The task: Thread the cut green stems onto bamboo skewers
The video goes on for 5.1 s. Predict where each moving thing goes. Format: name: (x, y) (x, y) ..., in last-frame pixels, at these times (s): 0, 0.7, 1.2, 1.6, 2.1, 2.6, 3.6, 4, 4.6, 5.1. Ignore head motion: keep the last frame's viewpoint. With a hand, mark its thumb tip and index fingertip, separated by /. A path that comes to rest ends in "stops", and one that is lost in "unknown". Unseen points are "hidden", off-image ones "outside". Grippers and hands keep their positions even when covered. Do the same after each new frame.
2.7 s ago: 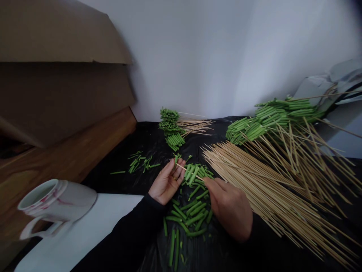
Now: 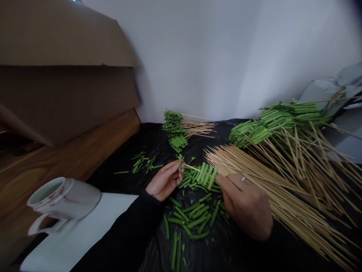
bamboo skewer with green stems: (209, 177) (210, 177) (209, 179) (208, 180) (206, 181) (205, 181) (213, 171) (217, 168) (208, 177) (207, 178)
cut green stem: (213, 178) (212, 179) (212, 181) (211, 181) (207, 183) (207, 182) (216, 173) (219, 170) (212, 180) (211, 181)
cut green stem: (180, 163) (182, 164) (184, 166) (185, 167) (194, 175) (195, 176) (204, 166) (207, 162) (197, 172) (197, 173)
cut green stem: hidden hidden hidden hidden hidden hidden (201, 195) (201, 194) (182, 165) (181, 167)
left hand: (181, 164)/(182, 162) (183, 166)/(183, 163) (185, 168)/(184, 167) (187, 168)/(184, 171) (194, 174)/(192, 175) (197, 176)/(195, 176) (202, 212)/(202, 208) (200, 197)/(201, 195) (183, 168)/(183, 162) (182, 166)/(182, 163)
right hand: (226, 184)/(216, 178) (224, 184)/(216, 184) (223, 186)/(215, 184) (224, 187)/(214, 182) (220, 188)/(212, 189) (220, 186)/(213, 187) (230, 179)/(222, 179) (230, 176)/(222, 171) (225, 185)/(214, 180) (224, 186)/(215, 183)

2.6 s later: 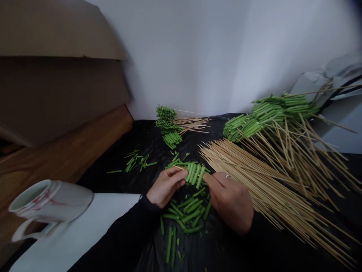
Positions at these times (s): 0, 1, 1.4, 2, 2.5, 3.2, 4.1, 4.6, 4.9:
bamboo skewer with green stems: (199, 176) (206, 166) (209, 163) (201, 172) (200, 173) (200, 174) (200, 176) (198, 176) (196, 178)
cut green stem: (200, 178) (209, 168) (212, 165) (205, 175) (204, 176) (204, 176) (203, 177) (202, 179) (200, 180)
cut green stem: (188, 172) (197, 161) (200, 158) (190, 168) (190, 169) (190, 170) (189, 171) (189, 172) (188, 174)
cut green stem: hidden (195, 191) (195, 190) (175, 162) (174, 163) (174, 163) (177, 163) (180, 166) (185, 172)
left hand: (190, 172)/(188, 172) (196, 207)/(196, 203) (193, 193)/(194, 190) (176, 164)/(176, 159) (175, 163)/(175, 159) (174, 162)/(174, 159) (177, 164)/(176, 163) (181, 168)/(180, 168) (186, 172)/(184, 172)
right hand: (213, 180)/(207, 182) (222, 173)/(215, 174) (222, 170)/(215, 166) (217, 179)/(207, 175) (217, 180)/(208, 178) (217, 181)/(207, 178) (216, 183)/(206, 179) (214, 184)/(204, 180) (212, 185)/(203, 182)

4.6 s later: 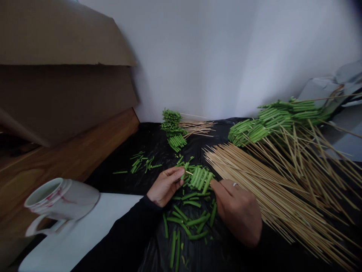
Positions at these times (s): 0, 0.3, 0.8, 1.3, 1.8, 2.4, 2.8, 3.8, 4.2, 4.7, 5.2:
bamboo skewer with green stems: (204, 180) (201, 182) (211, 170) (210, 170) (209, 173) (204, 179) (204, 179) (203, 179) (202, 180) (204, 178) (209, 170)
cut green stem: (207, 183) (205, 184) (216, 172) (214, 174) (214, 175) (208, 181) (208, 181) (208, 182) (207, 183) (209, 181) (215, 173)
cut green stem: (185, 169) (189, 175) (200, 163) (198, 164) (197, 165) (192, 172) (192, 173) (192, 173) (191, 174) hidden hidden
cut green stem: hidden hidden hidden (194, 203) (180, 171) (177, 166) (177, 167) (182, 166) (184, 170) (189, 170) (195, 163)
left hand: (187, 171)/(185, 171) (191, 175)/(189, 176) (202, 208)/(198, 206) (198, 208)/(198, 203) (183, 170)/(183, 169) (178, 166)/(178, 163) (179, 167)/(178, 164) (183, 169)/(182, 168) (186, 172)/(185, 172) (190, 175)/(189, 172) (204, 224)/(200, 216)
right hand: (219, 189)/(209, 184) (217, 190)/(208, 186) (229, 178)/(220, 176) (227, 179)/(218, 177) (224, 181)/(216, 176) (222, 187)/(212, 182) (223, 188)/(212, 183) (220, 189)/(211, 185) (220, 189)/(209, 185) (221, 186)/(213, 183) (228, 179)/(219, 178)

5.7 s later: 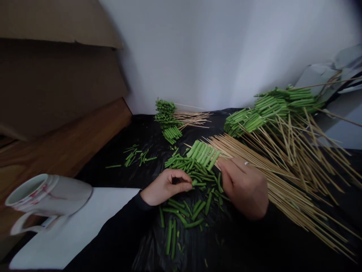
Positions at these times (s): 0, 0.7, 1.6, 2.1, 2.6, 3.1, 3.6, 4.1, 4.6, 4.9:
bamboo skewer with green stems: (208, 157) (198, 169) stops
cut green stem: (214, 160) (204, 172) stops
cut green stem: (193, 149) (182, 163) (182, 163) (182, 164) (182, 165) hidden hidden hidden hidden hidden
cut green stem: (194, 183) (172, 156) (172, 157) (173, 158) (176, 161) (178, 163) stops
thin short green stem: hidden hidden hidden hidden hidden hidden hidden hidden (138, 155) (144, 149)
left hand: (194, 187)/(192, 189) (172, 157)/(174, 156) (173, 158)/(175, 157) (173, 159)/(174, 158) (177, 162)/(178, 163) (179, 163)/(180, 164) (176, 160)/(179, 159) (137, 155)/(137, 155) (138, 158)/(139, 159) (144, 153)/(145, 149)
right hand: (223, 166)/(217, 162) (217, 177)/(207, 174) stops

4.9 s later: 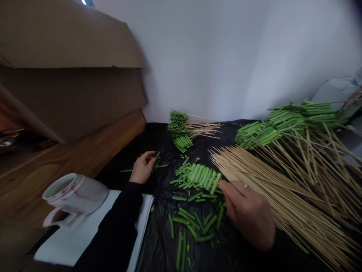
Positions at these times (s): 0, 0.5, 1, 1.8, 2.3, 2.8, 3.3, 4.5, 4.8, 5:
bamboo skewer with green stems: (209, 179) (209, 179) (208, 180) (208, 180) (206, 181) (206, 182) (205, 182) (175, 111) (183, 102) (184, 112)
thin short green stem: (157, 156) (181, 165) (184, 169) (184, 170) (186, 174) (188, 176) (188, 176) hidden hidden hidden
left hand: (157, 159)/(158, 155) (183, 167)/(184, 166) (185, 170)/(185, 168) (185, 170)/(186, 169) (188, 172)/(188, 174) (190, 175)/(189, 175) (191, 175)/(190, 175) (159, 119)/(156, 119) (174, 105)/(170, 103) (175, 109)/(171, 105)
right hand: (229, 190)/(219, 185) (229, 189)/(219, 184) (229, 190)/(217, 185) (229, 191)/(217, 185) (229, 193)/(218, 190) (226, 193)/(218, 193) (225, 192)/(216, 192) (227, 192)/(215, 177) stops

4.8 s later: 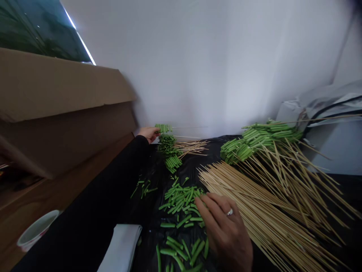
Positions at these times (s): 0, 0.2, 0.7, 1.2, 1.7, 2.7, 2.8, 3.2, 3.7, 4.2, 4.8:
bamboo skewer with green stems: (169, 128) (171, 136) stops
bare bamboo skewer: hidden hidden hidden hidden hidden (248, 179) (247, 177) (230, 180) (223, 184) (217, 188) (215, 207)
cut green stem: hidden hidden hidden hidden hidden hidden hidden hidden (193, 203) (175, 185) (183, 196)
right hand: (208, 215)/(196, 202) (206, 214)/(194, 201) (204, 217)/(192, 209) (203, 213)/(199, 214) (254, 182)/(251, 186) (256, 184)/(254, 183) (254, 182)/(252, 181) (237, 181)/(236, 184) (232, 185)/(229, 189) (222, 190)/(224, 193) (211, 207)/(206, 204)

